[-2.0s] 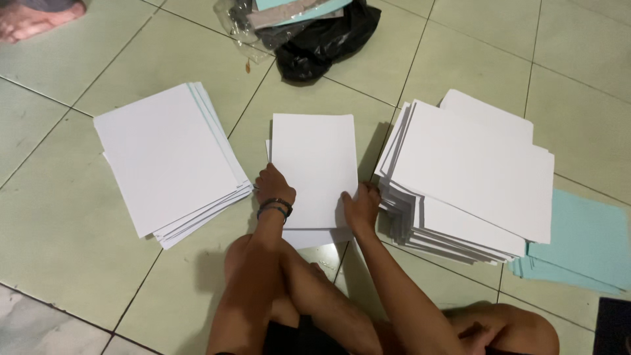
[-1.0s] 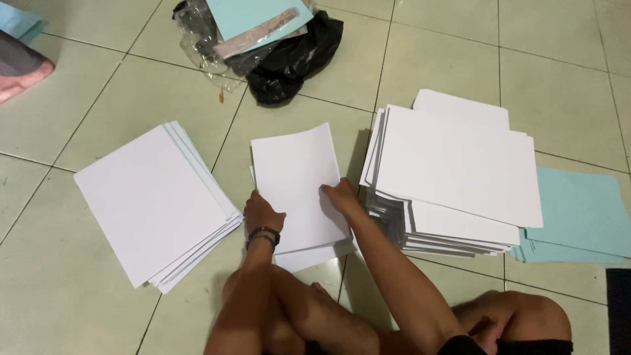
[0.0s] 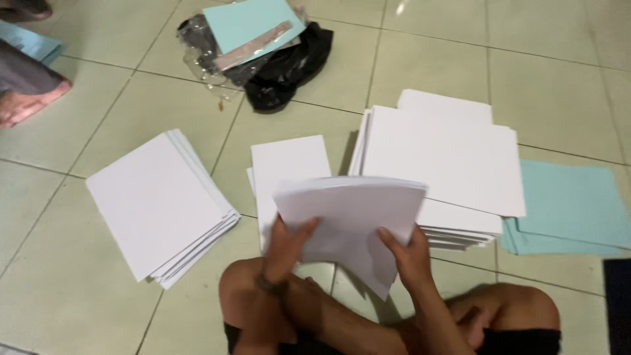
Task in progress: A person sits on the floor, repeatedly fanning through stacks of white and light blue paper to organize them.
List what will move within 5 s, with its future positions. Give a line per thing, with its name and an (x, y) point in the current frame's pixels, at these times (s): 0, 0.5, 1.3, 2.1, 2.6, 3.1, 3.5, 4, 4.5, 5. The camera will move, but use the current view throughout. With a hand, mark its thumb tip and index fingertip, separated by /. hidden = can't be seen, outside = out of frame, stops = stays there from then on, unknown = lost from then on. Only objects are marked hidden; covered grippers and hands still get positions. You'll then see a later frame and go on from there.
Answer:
sheaf of white paper: (350, 225) (415, 264) (416, 275) (412, 263) (285, 328) outside (270, 348) (273, 343) (268, 339) (267, 338)
left hand: (319, 219)/(300, 202) (363, 274)/(355, 256) (366, 285)/(361, 269) (360, 280)/(353, 271) (237, 334)/(233, 297) outside outside outside outside outside
right hand: (377, 232)/(383, 224) (449, 279)/(453, 265) (438, 284)/(439, 272) (437, 281)/(436, 270) (321, 332)/(325, 306) (314, 343)/(311, 329) (323, 299)/(327, 278) (332, 294)/(333, 279) (333, 298)/(334, 276) (332, 292)/(333, 301)

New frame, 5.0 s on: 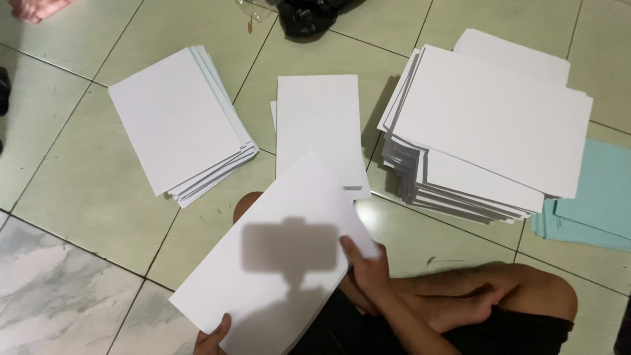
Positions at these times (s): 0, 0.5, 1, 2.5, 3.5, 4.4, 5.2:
sheaf of white paper: (273, 268) (275, 270) (275, 265) (295, 250) (293, 246) (291, 253) (304, 238)
left hand: (226, 316)/(221, 305) (227, 316)/(226, 307) (227, 312)/(226, 305) (278, 167)/(282, 197) (265, 171)/(276, 202) (266, 173)/(272, 204) (278, 172)/(282, 194)
right hand: (344, 239)/(342, 247) (345, 244)/(344, 245) (339, 248)/(343, 250) (352, 246)/(360, 224) (362, 252)/(352, 234) (349, 247)/(359, 231) (375, 231)/(381, 219)

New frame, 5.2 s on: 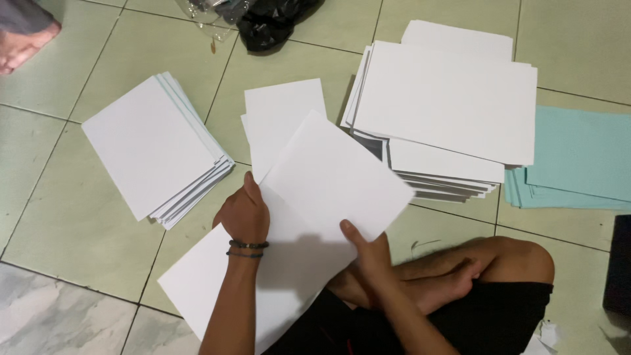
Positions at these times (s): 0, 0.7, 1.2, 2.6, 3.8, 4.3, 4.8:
sheaf of white paper: (281, 242) (278, 244) (280, 251) (281, 265) stops
left hand: (247, 182)/(256, 203) (251, 178)/(257, 208) (260, 180)/(261, 209) (276, 200)/(280, 226) (278, 203)/(267, 225) stops
right hand: (345, 224)/(353, 212) (331, 251)/(338, 246) (339, 260)/(346, 244) (405, 264)/(372, 252) (403, 263)/(385, 242) (400, 265)/(385, 238) (399, 269)/(386, 241)

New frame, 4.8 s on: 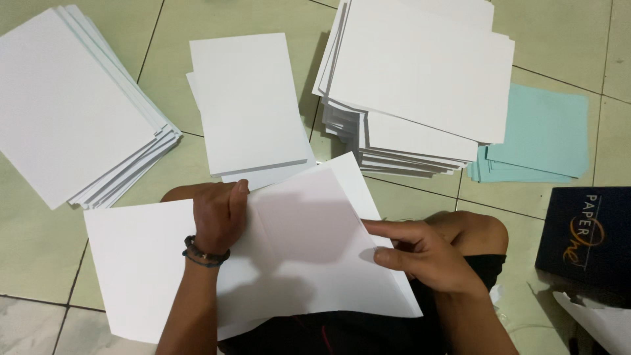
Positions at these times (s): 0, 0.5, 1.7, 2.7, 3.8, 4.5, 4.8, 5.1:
left hand: (239, 185)/(225, 211) (239, 185)/(225, 211) (239, 184)/(226, 212) (240, 184)/(242, 209) stops
right hand: (376, 256)/(362, 225) (375, 244)/(353, 214) (367, 246)/(366, 187) (370, 257)/(355, 226) (367, 256)/(354, 224) (362, 253)/(349, 219) (351, 247)/(347, 189) (358, 252)/(344, 216)

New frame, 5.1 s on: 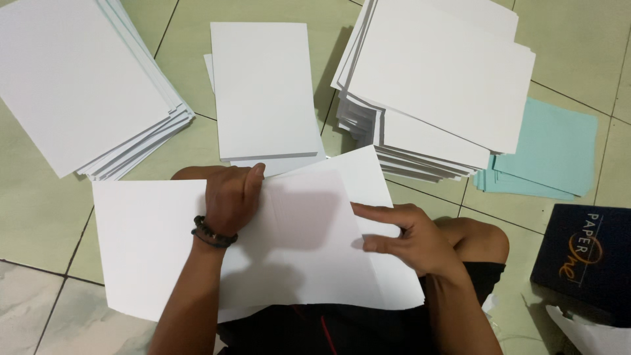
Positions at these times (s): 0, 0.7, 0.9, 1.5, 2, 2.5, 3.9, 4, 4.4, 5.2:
sheaf of white paper: (248, 244) (248, 243) (249, 243) (235, 247) (238, 250) (252, 253) (237, 242) (236, 243) (245, 232) (240, 236)
thin batch of white sheets: hidden hidden hidden (350, 182) (360, 202) (349, 223) (455, 76) stops
left hand: (258, 169)/(256, 193) (258, 169)/(255, 192) (255, 169)/(255, 193) (269, 166)/(260, 184) (265, 163)/(263, 185) (234, 192)/(252, 202) (273, 162)/(266, 184) (280, 160)/(263, 183) (279, 141)/(272, 181) (276, 153)/(256, 179)
right hand: (367, 246)/(357, 209) (367, 241)/(357, 209) (363, 246)/(355, 209) (363, 224)/(339, 206) (343, 230)/(390, 162) (392, 220)/(388, 219) (343, 249)/(337, 231) (345, 235)/(354, 243) (406, 222)/(359, 218) (371, 260)/(350, 234)

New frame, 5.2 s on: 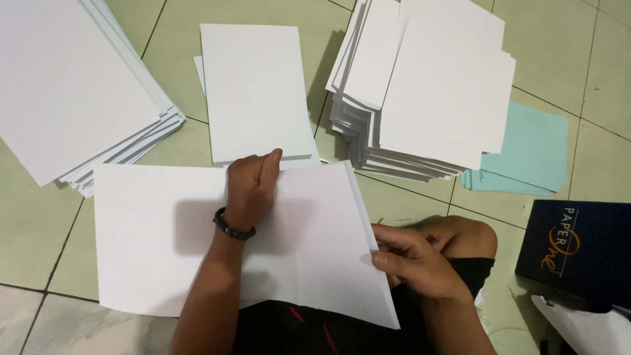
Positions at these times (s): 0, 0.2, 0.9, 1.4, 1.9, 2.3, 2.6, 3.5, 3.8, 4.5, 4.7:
left hand: (276, 155)/(256, 181) (276, 154)/(255, 180) (275, 154)/(253, 178) (277, 155)/(255, 179) (276, 155)/(255, 179) (271, 150)/(270, 185) stops
right hand: (375, 258)/(352, 234) (376, 252)/(355, 221) (371, 243)/(370, 184) (368, 248)/(353, 227) (369, 243)/(355, 219) (371, 239)/(373, 188) (368, 250)/(356, 218) (363, 241)/(360, 195) (361, 247)/(350, 218) stops

